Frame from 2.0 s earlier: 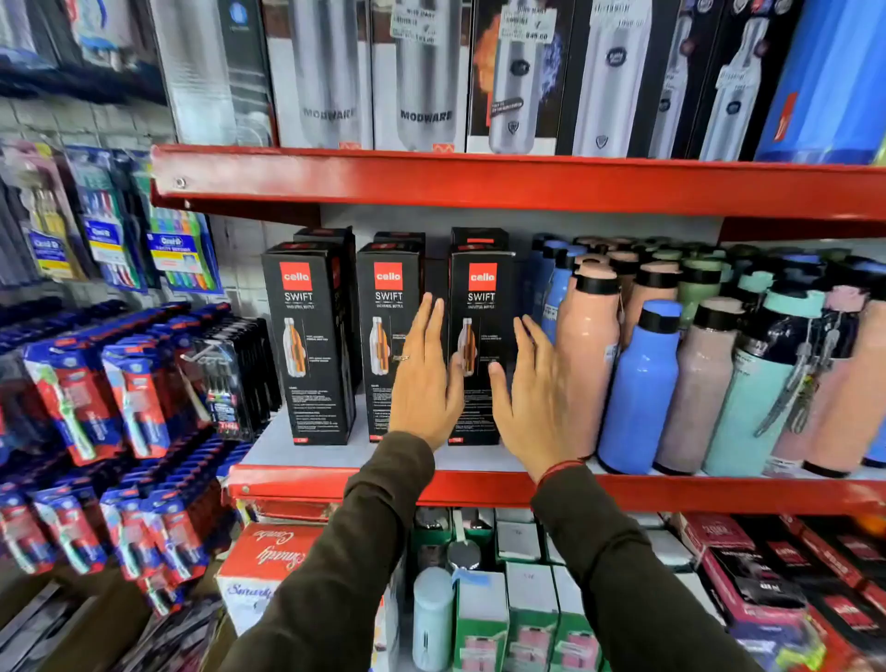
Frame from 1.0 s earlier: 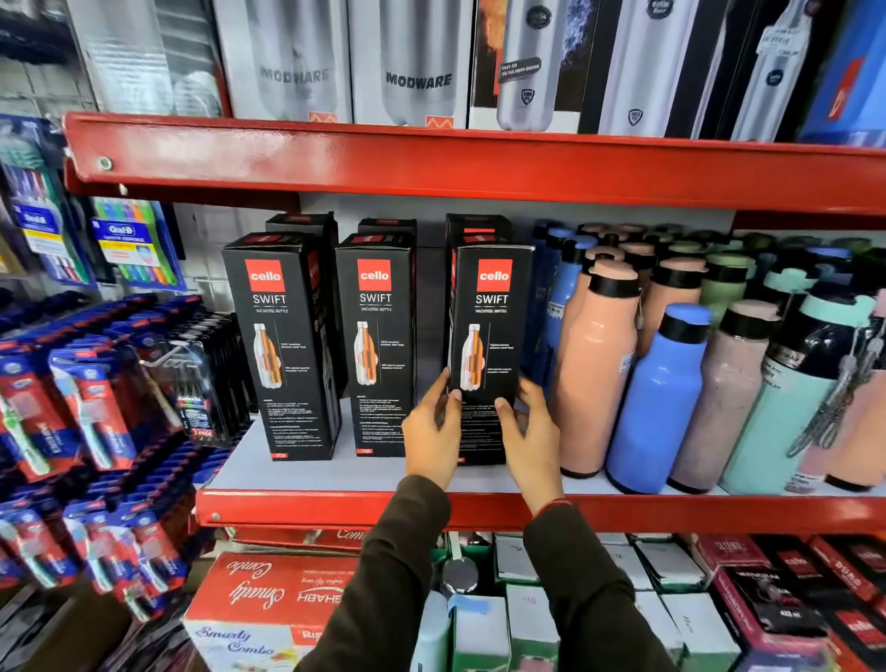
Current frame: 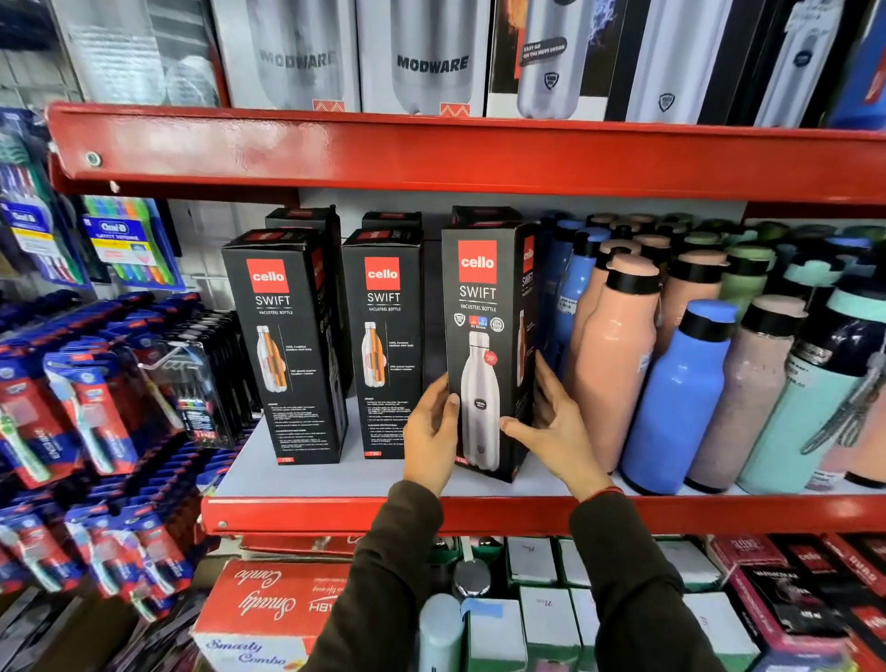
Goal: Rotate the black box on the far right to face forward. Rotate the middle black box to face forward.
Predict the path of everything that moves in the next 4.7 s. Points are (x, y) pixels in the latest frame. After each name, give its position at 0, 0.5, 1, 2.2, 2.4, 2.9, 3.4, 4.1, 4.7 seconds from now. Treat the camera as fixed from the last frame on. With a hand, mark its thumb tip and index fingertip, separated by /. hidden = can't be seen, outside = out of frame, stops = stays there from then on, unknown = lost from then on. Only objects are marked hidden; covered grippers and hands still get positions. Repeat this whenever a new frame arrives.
black Cello Swift bottle box: (386, 346) (386, 346) (386, 346) (390, 342) (391, 341) (396, 330) (397, 339) (391, 349) (387, 348)
left hand: (454, 400)/(451, 375) (461, 407)/(453, 376) (462, 412)/(454, 376) (358, 409)/(357, 394) (354, 406)/(356, 389) (329, 400)/(361, 396) (345, 417)/(345, 388) (358, 428)/(354, 399) (349, 425)/(343, 396)
right hand: (499, 428)/(531, 357) (506, 415)/(517, 359) (507, 416)/(518, 362) (410, 420)/(416, 388) (404, 420)/(417, 386) (359, 424)/(420, 378) (376, 444)/(425, 373) (402, 428)/(425, 373) (404, 428)/(417, 393)

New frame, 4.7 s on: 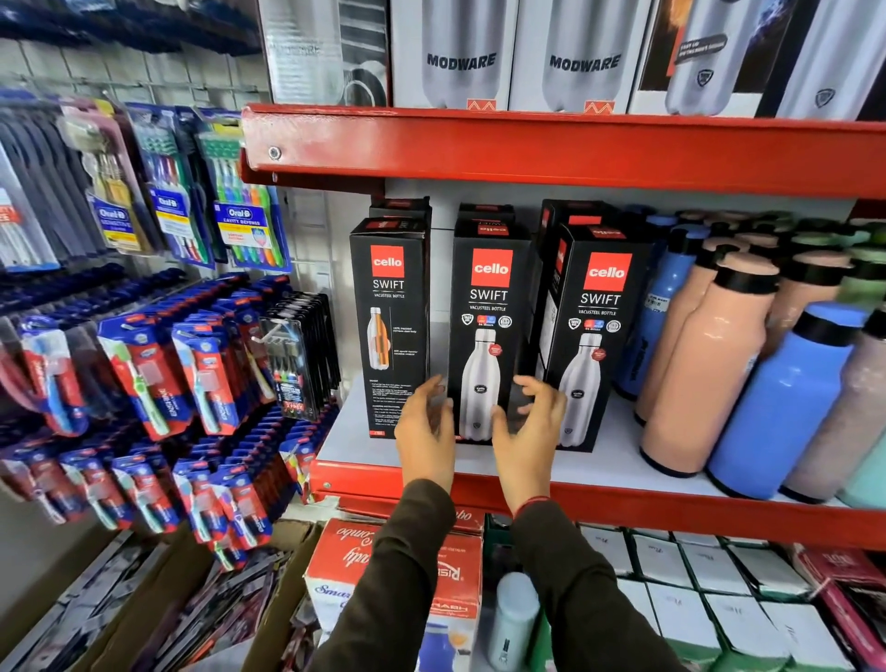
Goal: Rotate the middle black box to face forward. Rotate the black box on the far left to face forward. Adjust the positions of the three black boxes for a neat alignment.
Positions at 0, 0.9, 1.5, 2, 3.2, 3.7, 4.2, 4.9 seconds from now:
black Cello Swift bottle box: (392, 330) (396, 330) (388, 329) (362, 319) (385, 331) (375, 348) stops
left hand: (445, 405)/(441, 377) (365, 389)/(365, 365) (327, 374)/(346, 361) (347, 382)/(349, 363) (357, 393)/(356, 373) (344, 413)/(341, 395) (331, 425)/(331, 407) (457, 397)/(441, 373)
right hand: (498, 412)/(514, 380) (407, 402)/(417, 375) (359, 404)/(404, 363) (389, 396)/(410, 343) (404, 393)/(410, 370) (399, 417)/(409, 390) (408, 427)/(415, 404) (501, 404)/(511, 387)

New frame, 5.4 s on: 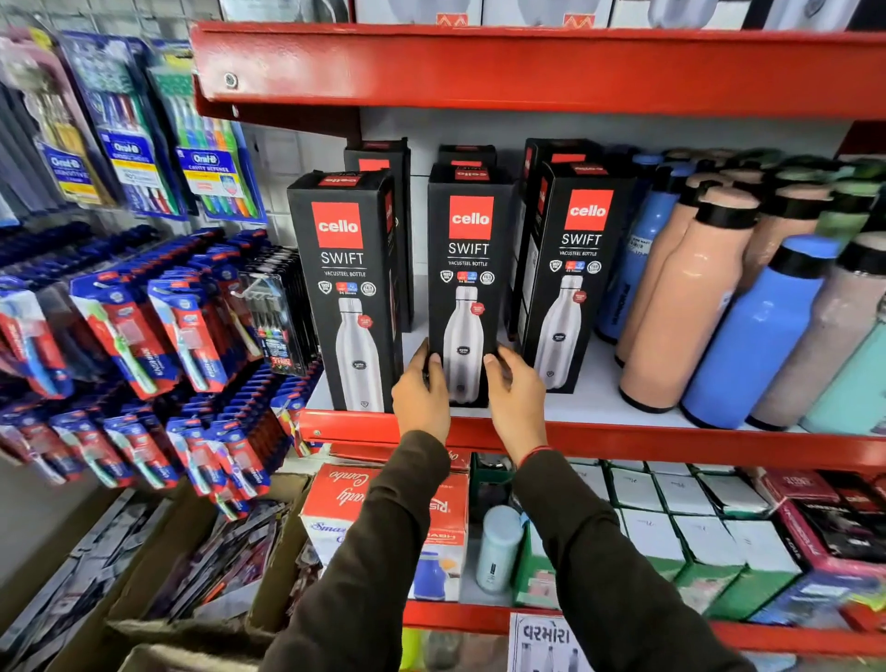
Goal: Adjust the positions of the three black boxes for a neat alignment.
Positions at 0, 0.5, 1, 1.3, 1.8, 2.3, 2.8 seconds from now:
black Cello Swift bottle box: (570, 280) (570, 280) (570, 280) (567, 282) (563, 286) (573, 302) (577, 307)
left hand: (434, 356)/(428, 342) (431, 376)/(421, 360) (495, 378)/(482, 348) (547, 352)/(524, 330) (530, 352)/(536, 357) (535, 376)/(534, 378) (545, 383)/(530, 378)
right hand: (490, 358)/(494, 343) (494, 379)/(500, 360) (570, 362)/(575, 340) (586, 352)/(597, 333) (583, 357)/(583, 347) (593, 382)/(591, 370) (596, 390)/(597, 382)

